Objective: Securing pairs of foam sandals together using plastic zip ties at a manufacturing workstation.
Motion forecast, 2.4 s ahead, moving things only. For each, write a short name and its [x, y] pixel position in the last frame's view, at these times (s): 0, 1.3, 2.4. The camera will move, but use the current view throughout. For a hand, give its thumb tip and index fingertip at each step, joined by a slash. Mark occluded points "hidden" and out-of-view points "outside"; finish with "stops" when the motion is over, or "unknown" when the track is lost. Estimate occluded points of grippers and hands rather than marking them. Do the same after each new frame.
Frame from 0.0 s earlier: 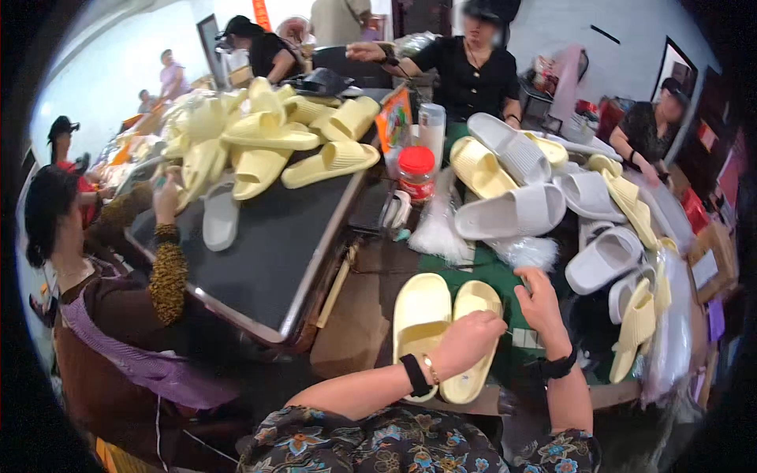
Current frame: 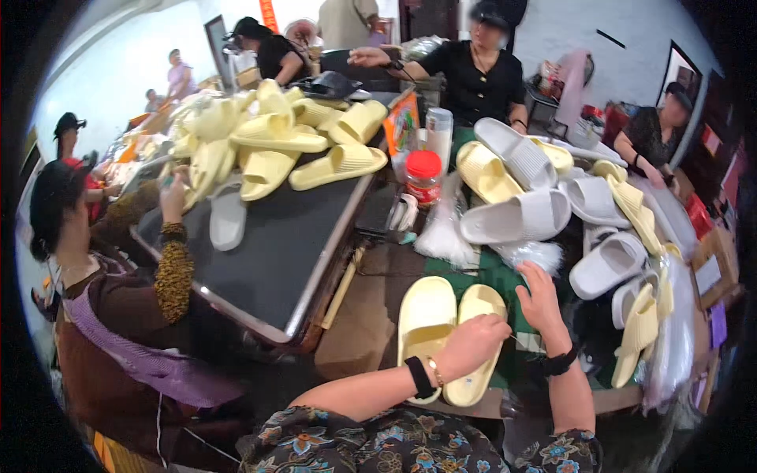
thin clear plastic zip tie: [516, 338] [468, 342] [423, 362]
left hand: [499, 339]/[504, 332] [449, 324]/[454, 330] [414, 364]/[411, 361]
right hand: [520, 290]/[521, 273] [487, 372]/[485, 373] [449, 422]/[458, 423]

